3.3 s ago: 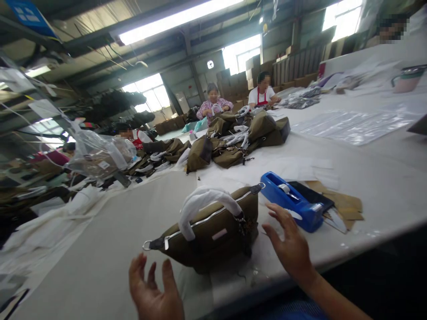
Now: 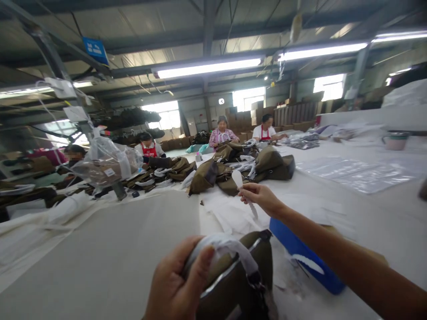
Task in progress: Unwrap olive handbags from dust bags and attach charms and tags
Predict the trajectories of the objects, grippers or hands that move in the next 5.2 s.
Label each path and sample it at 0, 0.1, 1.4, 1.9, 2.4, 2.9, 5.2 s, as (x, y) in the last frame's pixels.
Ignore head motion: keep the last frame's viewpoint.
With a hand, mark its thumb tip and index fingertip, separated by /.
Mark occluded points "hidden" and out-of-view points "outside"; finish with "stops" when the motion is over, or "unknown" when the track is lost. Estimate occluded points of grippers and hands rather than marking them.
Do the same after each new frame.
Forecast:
olive handbag with white-wrapped handles: (234, 280) (235, 280) (235, 310) outside (241, 316) (242, 316) (234, 284)
white serrated paper strip: (243, 188) (254, 187) (232, 236) (252, 252) (232, 238) (234, 250) (252, 268)
left hand: (217, 241)/(216, 252) (216, 236)/(215, 246) (225, 232)/(214, 213) (226, 230)/(220, 220) (225, 227)/(220, 217) (224, 247)/(231, 231) unknown
right hand: (239, 191)/(238, 192) (249, 190)/(248, 193) (239, 251)/(231, 256) (268, 283)/(249, 256) (244, 243)/(239, 246) (237, 242)/(225, 236) unknown

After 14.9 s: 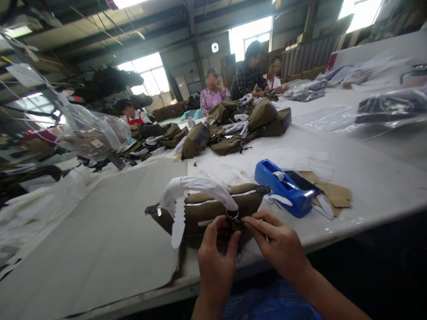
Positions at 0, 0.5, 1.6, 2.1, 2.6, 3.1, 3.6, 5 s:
left hand: (233, 232)/(225, 218) (229, 234)/(229, 219) (219, 213)/(220, 213) (214, 213)/(213, 211) (236, 220)/(243, 220) (232, 221)/(237, 220) (232, 221)/(236, 219) (236, 221)/(242, 217)
right hand: (250, 224)/(241, 220) (247, 223)/(239, 218) (245, 213)/(240, 212) (276, 223)/(274, 223) (257, 216)/(258, 215) (280, 212)/(275, 206) (272, 215)/(270, 207) (265, 212)/(261, 207)

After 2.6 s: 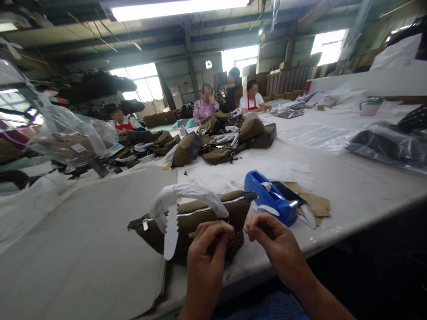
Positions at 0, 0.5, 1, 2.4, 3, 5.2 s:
right hand: (247, 227)/(248, 227) (269, 223)/(264, 217) (261, 226)/(259, 218) (255, 223)/(251, 219) (240, 229)/(241, 234) (255, 161)/(256, 157)

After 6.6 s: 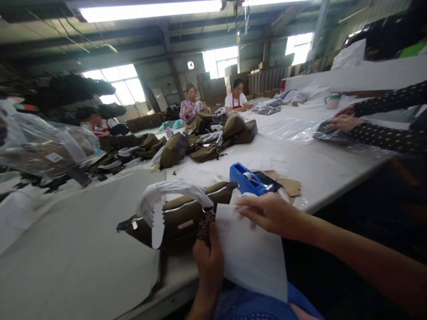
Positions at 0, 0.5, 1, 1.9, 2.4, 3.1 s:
leopard-print bag charm: (206, 228) (209, 226) (215, 236) (216, 227) stops
white translucent wrapping sheet: (252, 251) (254, 243) (244, 257) (218, 237) (223, 240) (217, 239)
left hand: (213, 224)/(215, 218) (216, 224)/(216, 218) (212, 236)/(220, 249) (189, 246)/(189, 242) (218, 230)/(218, 225) (215, 233)/(221, 240)
right hand: (242, 211)/(237, 210) (266, 238)/(251, 226) (240, 234)/(232, 233) (214, 223)/(210, 213) (215, 223)/(209, 214) (221, 230)/(222, 228)

